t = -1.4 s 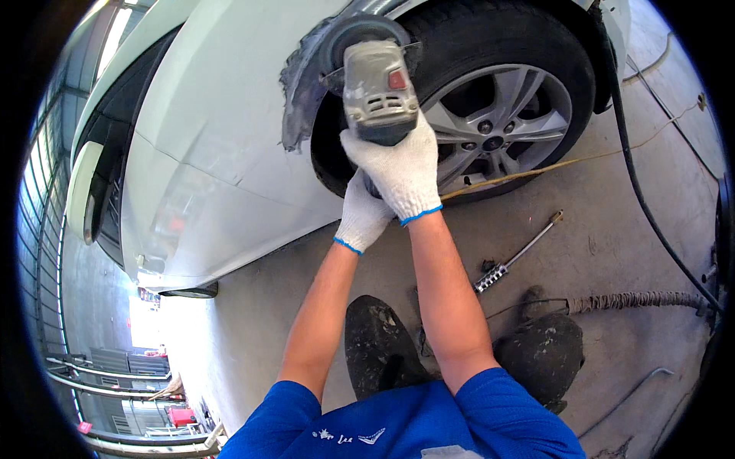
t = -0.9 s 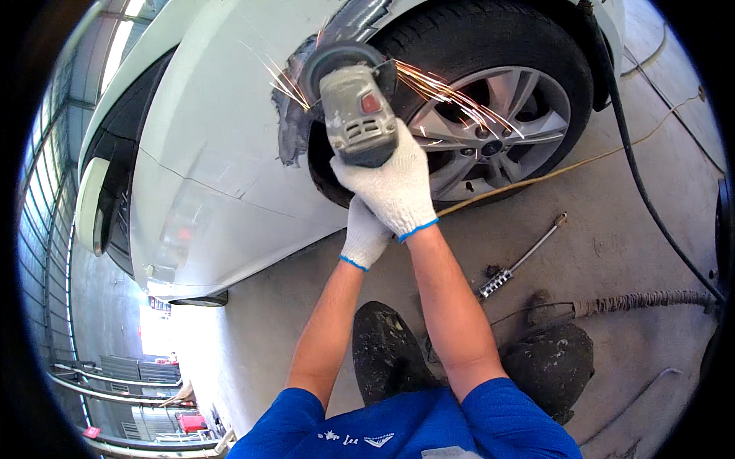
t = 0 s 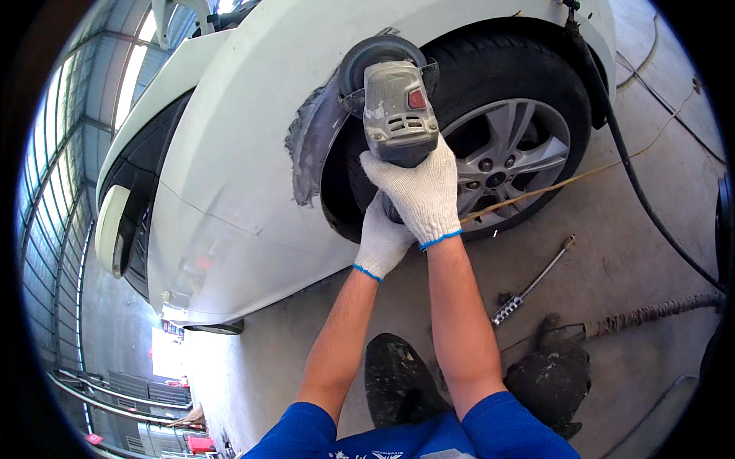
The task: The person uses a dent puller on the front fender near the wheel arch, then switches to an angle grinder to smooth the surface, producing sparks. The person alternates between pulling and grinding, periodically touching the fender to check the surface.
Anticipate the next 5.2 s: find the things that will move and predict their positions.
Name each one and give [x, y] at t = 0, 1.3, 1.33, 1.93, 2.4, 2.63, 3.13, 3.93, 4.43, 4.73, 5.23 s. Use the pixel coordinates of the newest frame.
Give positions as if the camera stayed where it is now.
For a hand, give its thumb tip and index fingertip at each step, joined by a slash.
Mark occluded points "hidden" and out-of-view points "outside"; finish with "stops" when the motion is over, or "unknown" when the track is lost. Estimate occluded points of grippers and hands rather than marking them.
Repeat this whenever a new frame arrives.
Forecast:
gray angle grinder: [397, 115] [393, 115] [396, 109] [410, 122] [393, 136] [340, 188] [373, 185] [342, 213] [334, 165] [340, 160] [378, 127]
left hand: [426, 216]/[406, 188] [430, 216]/[408, 189] [429, 214]/[407, 188] [439, 223]/[411, 190] [424, 227]/[406, 202] [393, 249]/[382, 229] [414, 256]/[394, 229] [399, 264]/[394, 250] [398, 244]/[390, 230] [408, 245]/[400, 225] [440, 244]/[423, 216]
right hand: [365, 161]/[393, 139] [365, 156]/[388, 133] [365, 151]/[386, 129] [372, 165]/[391, 140] [356, 187]/[377, 158] [328, 231]/[349, 202] [347, 230]/[364, 198] [327, 252]/[349, 225] [308, 216]/[342, 191] [310, 212]/[346, 186] [335, 184]/[366, 157]

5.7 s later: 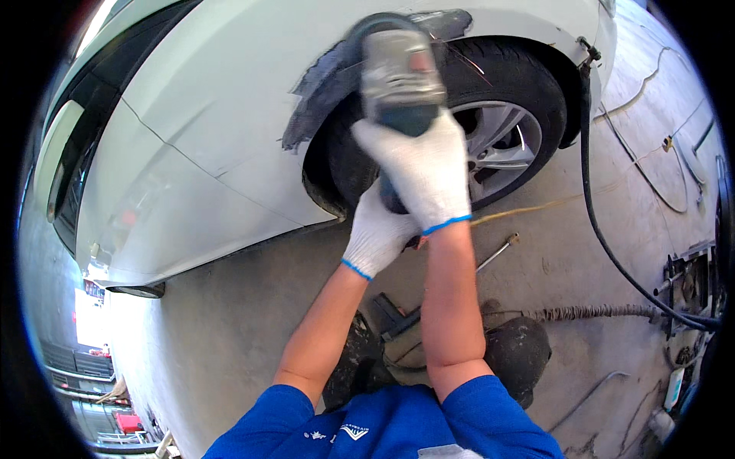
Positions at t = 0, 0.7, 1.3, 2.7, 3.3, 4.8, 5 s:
gray angle grinder: [402, 85] [459, 72] [450, 80] [318, 148] [301, 152] [291, 137] [299, 155]
left hand: [434, 209]/[414, 184] [463, 195]/[439, 171] [463, 193]/[436, 176] [360, 225]/[364, 208] [349, 218]/[363, 210] [338, 213]/[362, 206] [341, 220]/[366, 209]
right hand: [364, 126]/[390, 110] [420, 94]/[429, 89] [404, 102]/[416, 90] [304, 195]/[334, 175] [292, 196]/[330, 176] [299, 186]/[331, 163] [298, 199]/[332, 176]

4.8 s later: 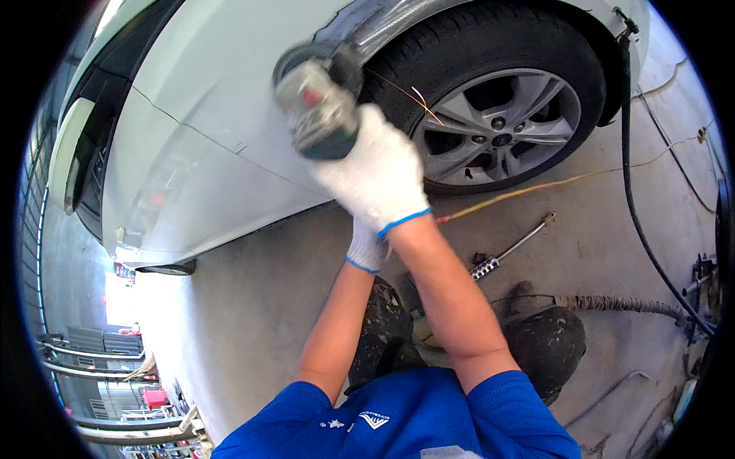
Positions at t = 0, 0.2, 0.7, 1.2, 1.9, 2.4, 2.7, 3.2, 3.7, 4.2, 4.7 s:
gray angle grinder: [317, 106] [327, 123] [338, 119] [335, 140] [338, 119] [342, 112] [327, 144] [347, 148] [353, 149] [345, 156] [314, 156]
left hand: [369, 184]/[395, 178] [373, 192]/[400, 181] [376, 192]/[400, 185] [373, 197]/[398, 191] [380, 191]/[405, 187] [388, 186]/[407, 181] [383, 206]/[406, 202] [386, 201]/[396, 191] [389, 204]/[388, 194] [382, 207]/[382, 194] [363, 211]/[385, 205]
right hand: [326, 155]/[361, 131] [325, 170]/[361, 145] [325, 168]/[360, 143] [326, 186]/[358, 161] [323, 170]/[359, 146] [331, 161]/[367, 138] [328, 190]/[357, 165] [342, 192]/[367, 163] [345, 191]/[370, 166] [340, 198]/[362, 171] [315, 197]/[341, 171]

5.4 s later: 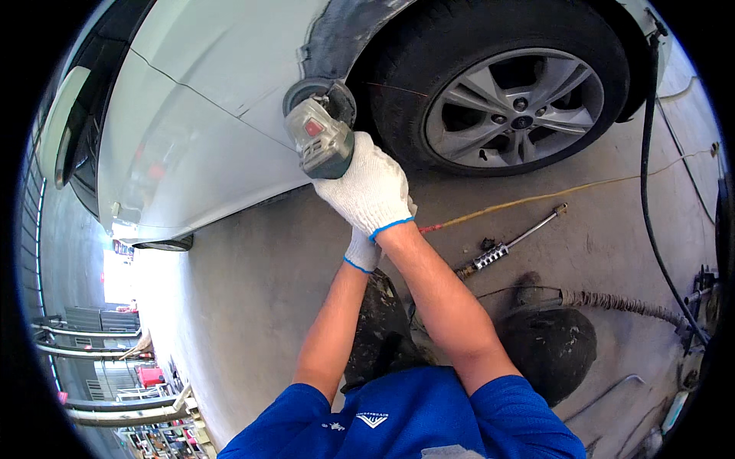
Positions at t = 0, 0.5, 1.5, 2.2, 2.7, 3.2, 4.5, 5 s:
gray angle grinder: [319, 131] [349, 116] [368, 88] [333, 80] [392, 86] [379, 95] [453, 53] [458, 40]
left hand: [367, 189]/[392, 185] [383, 175]/[402, 168] [407, 168]/[398, 150] [377, 159]/[382, 145] [413, 181]/[388, 152] [406, 185]/[382, 160] [455, 157]/[420, 131] [468, 157]/[430, 123]
right hand: [321, 177]/[351, 146] [343, 162]/[372, 135] [359, 135]/[388, 110] [342, 131]/[374, 107] [380, 129]/[387, 96] [368, 145]/[377, 107] [446, 92]/[437, 71] [442, 87]/[441, 59]

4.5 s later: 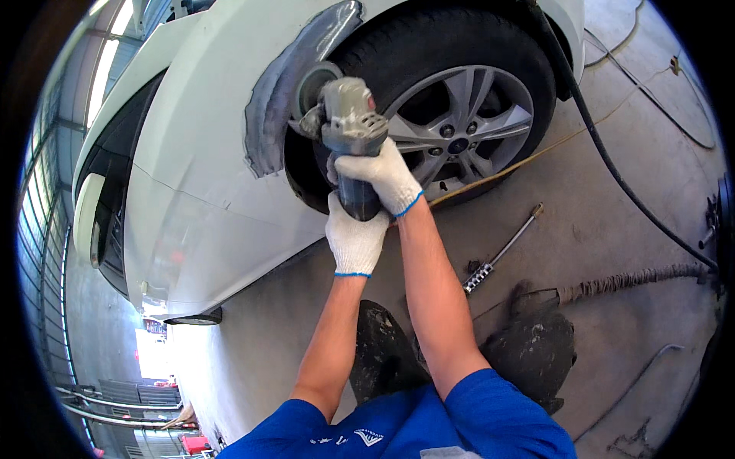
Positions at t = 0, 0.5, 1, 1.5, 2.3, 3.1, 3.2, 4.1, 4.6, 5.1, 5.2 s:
gray angle grinder: [348, 124] [343, 115] [304, 202] [322, 192] [305, 208] [297, 211] [298, 202] [296, 206] [305, 195] [300, 177] [296, 191]
left hand: [383, 204]/[352, 192] [389, 202]/[353, 184] [378, 240]/[361, 231] [373, 243]/[344, 235] [373, 253]/[349, 238] [344, 244]/[363, 237] [343, 239]/[363, 232] [346, 242]/[364, 235] [344, 234]/[360, 226] [346, 226]/[354, 216] [346, 229]/[354, 219]
right hand: [338, 164]/[335, 146] [331, 162]/[332, 138] [312, 235]/[321, 206] [319, 230]/[318, 210] [307, 245]/[312, 218] [304, 243]/[318, 216] [303, 239]/[319, 212] [300, 242]/[316, 215] [302, 233]/[320, 209] [297, 221]/[316, 196] [296, 228]/[315, 204]

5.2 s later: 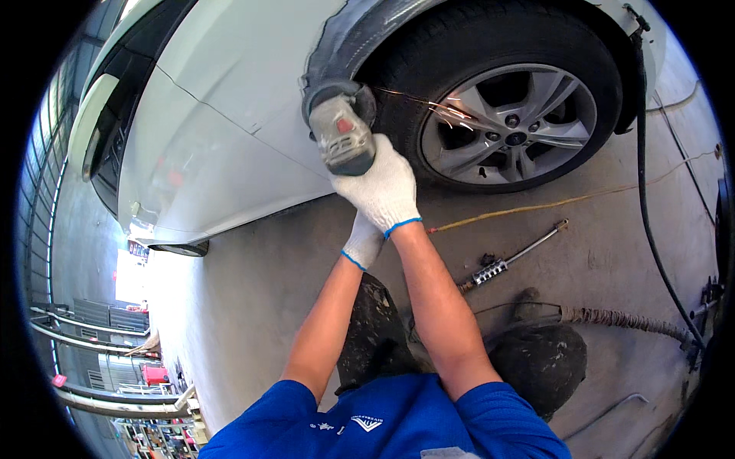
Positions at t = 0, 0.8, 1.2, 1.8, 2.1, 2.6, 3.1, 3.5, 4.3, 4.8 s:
gray angle grinder: [341, 131] [377, 49] [356, 75] [357, 85] [368, 67] [399, 75] [431, 74] [424, 63] stops
left hand: [381, 187]/[389, 178] [367, 151]/[384, 145] [390, 166]/[416, 172] [401, 166]/[424, 166] [391, 160]/[416, 164] [434, 179]/[423, 160] [461, 197]/[447, 161] [456, 191]/[444, 157] [453, 185]/[433, 155] [452, 178]/[433, 148]
right hand: [339, 171]/[365, 150] [362, 96]/[399, 83] [359, 124]/[395, 110] [364, 133]/[400, 116] [366, 117]/[403, 105] [378, 117]/[414, 103] [399, 111]/[432, 97] [392, 104]/[425, 89] [387, 102]/[403, 78] [385, 101]/[403, 76]

